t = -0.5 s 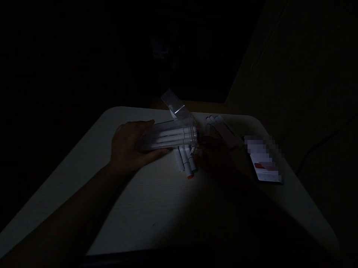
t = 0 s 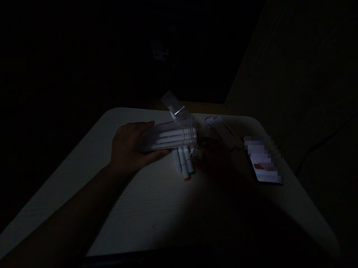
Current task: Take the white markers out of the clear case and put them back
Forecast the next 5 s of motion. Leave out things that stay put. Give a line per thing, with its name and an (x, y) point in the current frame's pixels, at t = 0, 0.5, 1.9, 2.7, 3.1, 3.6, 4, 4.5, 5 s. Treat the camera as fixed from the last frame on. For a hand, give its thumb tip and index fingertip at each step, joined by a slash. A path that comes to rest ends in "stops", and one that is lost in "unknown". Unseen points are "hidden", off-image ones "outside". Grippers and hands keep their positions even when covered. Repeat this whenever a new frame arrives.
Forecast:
white marker: hidden hidden (199, 154) (215, 133) (225, 120) (221, 135) (196, 139) (186, 139) (179, 136)
right hand: (193, 158)/(194, 147) (193, 158)/(194, 147) (201, 154)/(197, 150) unknown

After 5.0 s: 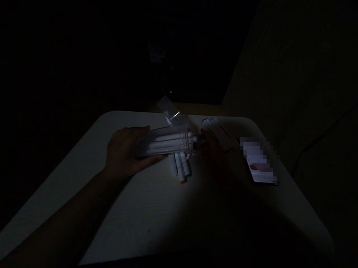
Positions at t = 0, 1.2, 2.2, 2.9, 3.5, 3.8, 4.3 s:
white marker with dark blue ends: (214, 135) (214, 135) (214, 135) (215, 127) (219, 134) (219, 135) (201, 139)
right hand: (202, 148)/(198, 130) (196, 157)/(193, 134) (212, 148)/(209, 138) (218, 144)/(210, 133) (258, 134)/(253, 131) (247, 133)/(246, 130) (224, 136)/(233, 129)

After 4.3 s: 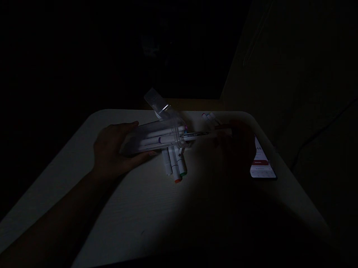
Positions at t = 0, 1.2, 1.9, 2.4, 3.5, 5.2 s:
white marker with dark blue ends: (195, 136) (191, 138) (187, 139) (177, 140) (160, 139) hidden
white marker with pink ends: (216, 129) (216, 129) (216, 129) (216, 129) (216, 129) (212, 115)
right hand: (220, 132)/(229, 123) (213, 138)/(216, 131) (211, 140)/(213, 132) (208, 141)/(203, 128) (194, 156)/(186, 136) (222, 134)/(219, 120)

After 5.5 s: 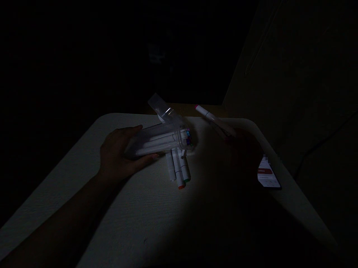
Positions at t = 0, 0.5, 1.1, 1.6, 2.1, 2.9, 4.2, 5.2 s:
white marker with pink ends: (219, 124) (214, 131) (215, 128) (207, 133) (201, 131) (163, 136) hidden hidden
white marker with light blue ends: (222, 135) (222, 135) (222, 135) (222, 135) (222, 135) (222, 135) (214, 139) (208, 128)
right hand: (224, 138)/(223, 129) (230, 134)/(227, 124) (224, 135)/(240, 111) (219, 137)/(247, 114) (204, 140)/(206, 128) (199, 157)/(195, 141) (206, 148)/(206, 138) (217, 140)/(218, 129)

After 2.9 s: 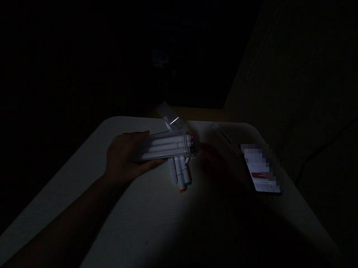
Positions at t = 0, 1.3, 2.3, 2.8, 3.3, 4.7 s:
white marker with light blue ends: (224, 140) (216, 144) (211, 134) (203, 145) (189, 146) (165, 148)
right hand: (201, 161)/(197, 145) (207, 152)/(208, 143) (219, 145)/(220, 134) (216, 143)/(221, 129) (206, 152)/(210, 131) (191, 171)/(195, 145)

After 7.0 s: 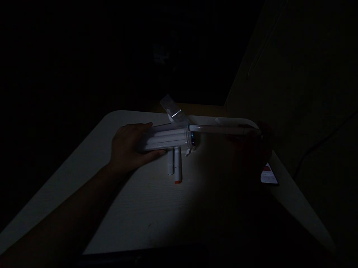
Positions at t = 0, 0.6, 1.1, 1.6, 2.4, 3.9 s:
white marker with green ends: hidden (188, 134) (169, 135) hidden hidden hidden
white marker with yellow ends: (227, 132) (227, 132) (227, 132) (226, 130) (218, 132) (173, 146)

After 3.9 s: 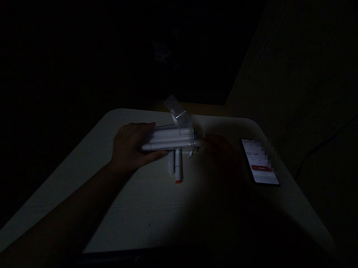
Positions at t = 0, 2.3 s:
white marker with orange ends: (178, 165) (210, 135)
right hand: (210, 146)/(203, 137) (241, 132)/(239, 115)

